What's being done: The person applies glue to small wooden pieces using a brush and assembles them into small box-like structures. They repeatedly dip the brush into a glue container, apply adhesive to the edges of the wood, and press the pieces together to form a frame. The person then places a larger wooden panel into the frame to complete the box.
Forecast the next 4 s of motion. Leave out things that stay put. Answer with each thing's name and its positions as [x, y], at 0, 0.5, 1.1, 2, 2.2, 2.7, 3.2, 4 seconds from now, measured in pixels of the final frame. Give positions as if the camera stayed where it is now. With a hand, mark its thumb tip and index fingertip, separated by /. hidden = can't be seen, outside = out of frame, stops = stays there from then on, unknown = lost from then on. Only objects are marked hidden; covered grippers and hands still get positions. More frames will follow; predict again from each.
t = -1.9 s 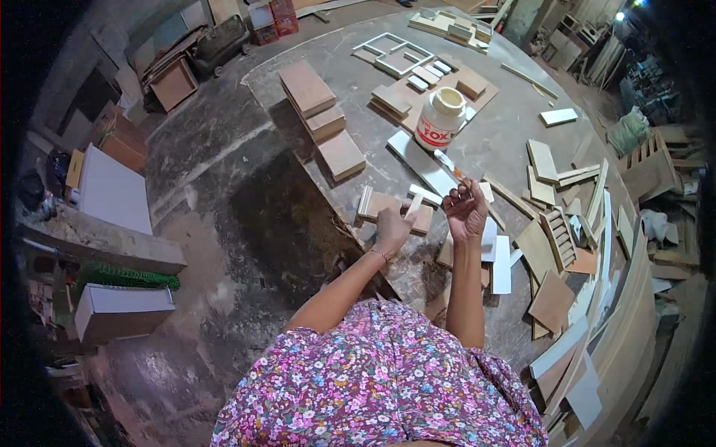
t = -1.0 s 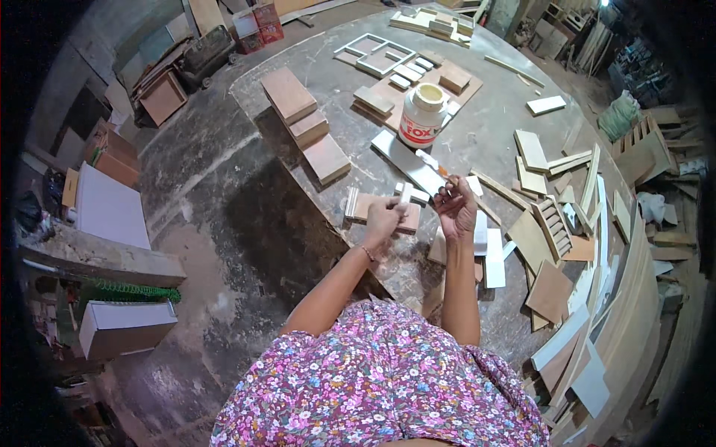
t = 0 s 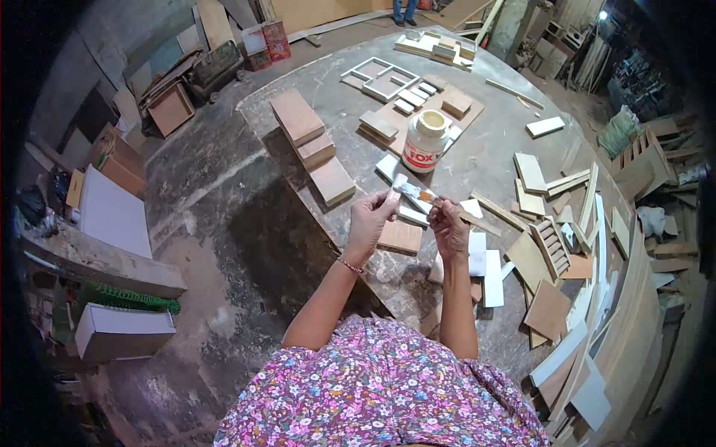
glue brush with wooden handle: [441, 203] [443, 203] [450, 191] [443, 199] [444, 200] [443, 211] [445, 194] [443, 205]
left hand: [397, 200]/[400, 193] [397, 200]/[391, 190] [399, 201]/[391, 188] [390, 194]/[395, 186] [386, 195]/[395, 186] [384, 197]/[390, 187] [389, 202]/[398, 190] [384, 198]/[388, 185]
right hand: [449, 203]/[442, 197] [447, 206]/[443, 197] [460, 197]/[456, 190] [452, 198]/[446, 193] [452, 198]/[446, 194] [447, 205]/[440, 202] [454, 191]/[447, 190] [451, 198]/[445, 199]

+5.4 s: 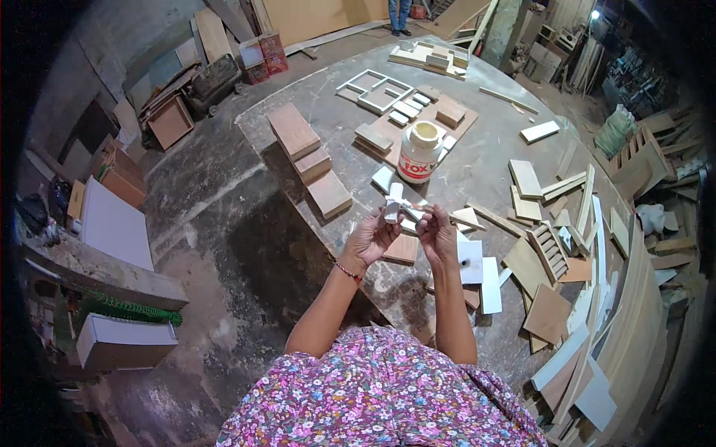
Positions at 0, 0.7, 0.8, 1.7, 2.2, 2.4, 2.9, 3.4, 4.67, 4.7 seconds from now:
glue brush with wooden handle: [432, 213] [439, 204] [438, 199] [446, 208] [432, 222] [433, 218] [430, 224] [444, 207] [448, 216] [448, 216]
left hand: [384, 214]/[390, 203] [383, 212]/[392, 207] [381, 212]/[389, 206] [372, 204]/[379, 200] [371, 205]/[379, 198] [370, 206]/[379, 199] [372, 204]/[379, 202] [381, 210]/[387, 202] stops
right hand: [440, 206]/[431, 207] [450, 199]/[440, 198] [450, 199]/[441, 198] [446, 202]/[441, 203] [433, 214]/[428, 213] [438, 213]/[434, 211] [432, 217]/[428, 216] [444, 202]/[442, 200] [443, 209]/[441, 212] [446, 209]/[443, 211]

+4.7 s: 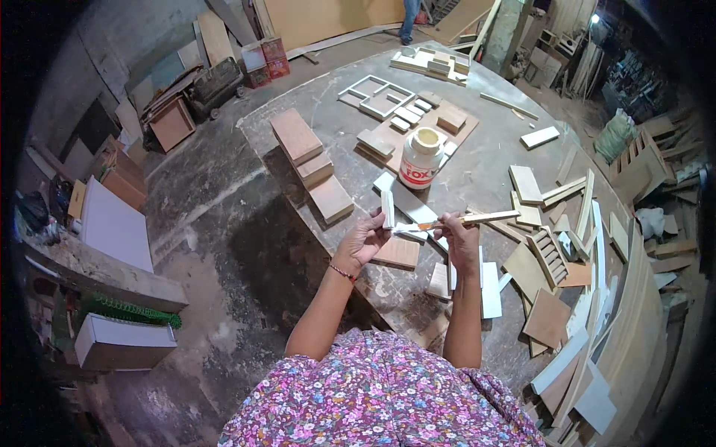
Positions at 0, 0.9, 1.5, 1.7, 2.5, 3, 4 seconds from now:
glue brush with wooden handle: [450, 221] [448, 215] [442, 230] [448, 221] [457, 132] [442, 129] [442, 129]
small pale wooden strip: [388, 209] [397, 219] [393, 211] [404, 207] [411, 206] [406, 226] [414, 255]
left hand: [380, 214]/[382, 208] [388, 221]/[396, 213] [383, 216]/[389, 209] [394, 211]/[400, 203] [400, 209]/[405, 204] [404, 230]/[402, 225] [394, 253]/[395, 232]
right hand: [447, 215]/[444, 217] [451, 212]/[448, 208] [444, 223]/[440, 222] [448, 217]/[446, 216] [434, 134]/[444, 138] [433, 203]/[446, 179] [407, 273]/[419, 235]

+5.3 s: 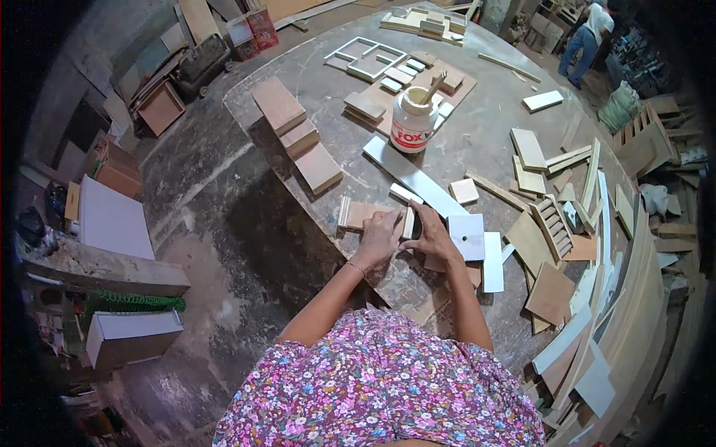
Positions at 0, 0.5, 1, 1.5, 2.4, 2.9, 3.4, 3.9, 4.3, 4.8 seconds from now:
right hand: [403, 249]/[413, 201] [401, 244]/[409, 200] [401, 246]/[411, 200] [417, 235]/[427, 208] [406, 248]/[427, 203] [401, 250]/[428, 215] [410, 257]/[434, 225] [403, 261]/[424, 229] [401, 259]/[420, 228] [405, 255]/[424, 223]

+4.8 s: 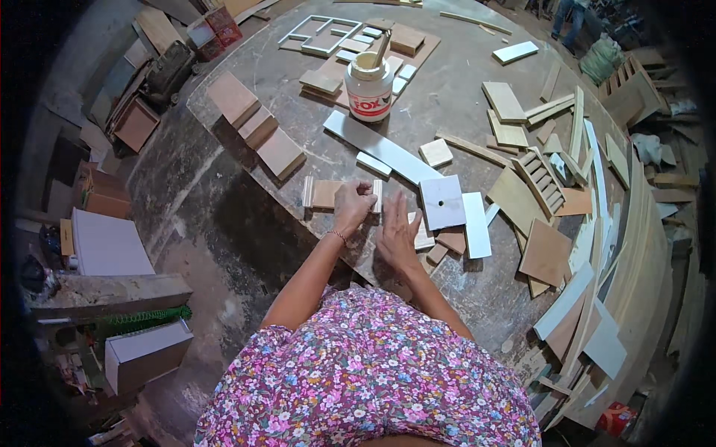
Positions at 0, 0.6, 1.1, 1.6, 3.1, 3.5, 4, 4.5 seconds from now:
right hand: [382, 228]/[395, 192] [385, 226]/[390, 192] [386, 217]/[391, 181] [372, 224]/[392, 165] [393, 215]/[409, 177] [382, 228]/[397, 191] [387, 220]/[407, 185] [387, 208]/[406, 177]

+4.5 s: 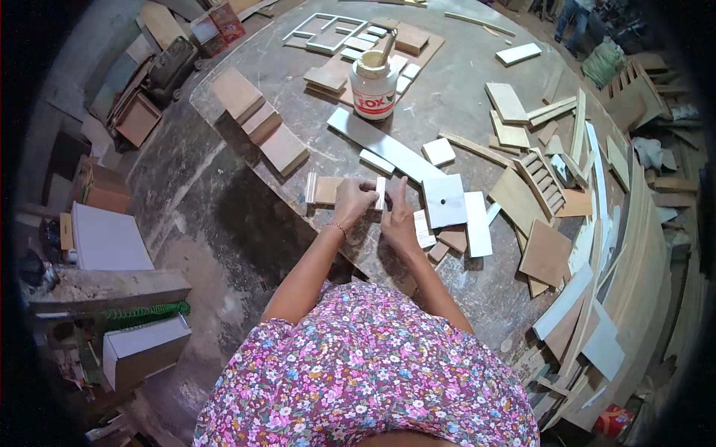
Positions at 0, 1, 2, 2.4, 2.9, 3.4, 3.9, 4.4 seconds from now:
brown plywood panel with end strip: [343, 191] [343, 191] [343, 191] [348, 191] [351, 187] [346, 174] [346, 193] [350, 192]
left hand: [377, 194]/[375, 189] [307, 201]/[312, 186] [309, 194]/[311, 182] [317, 186]/[316, 183] [317, 192]/[322, 178] [308, 186]/[310, 167] [305, 204]/[306, 189] [313, 192]/[311, 187]
right hand: [390, 206]/[410, 175] [323, 208]/[334, 158] [323, 208]/[328, 158] [395, 170]/[407, 169] [408, 163]/[405, 163] [409, 167]/[409, 162] [402, 189]/[408, 182] [391, 191]/[397, 186]

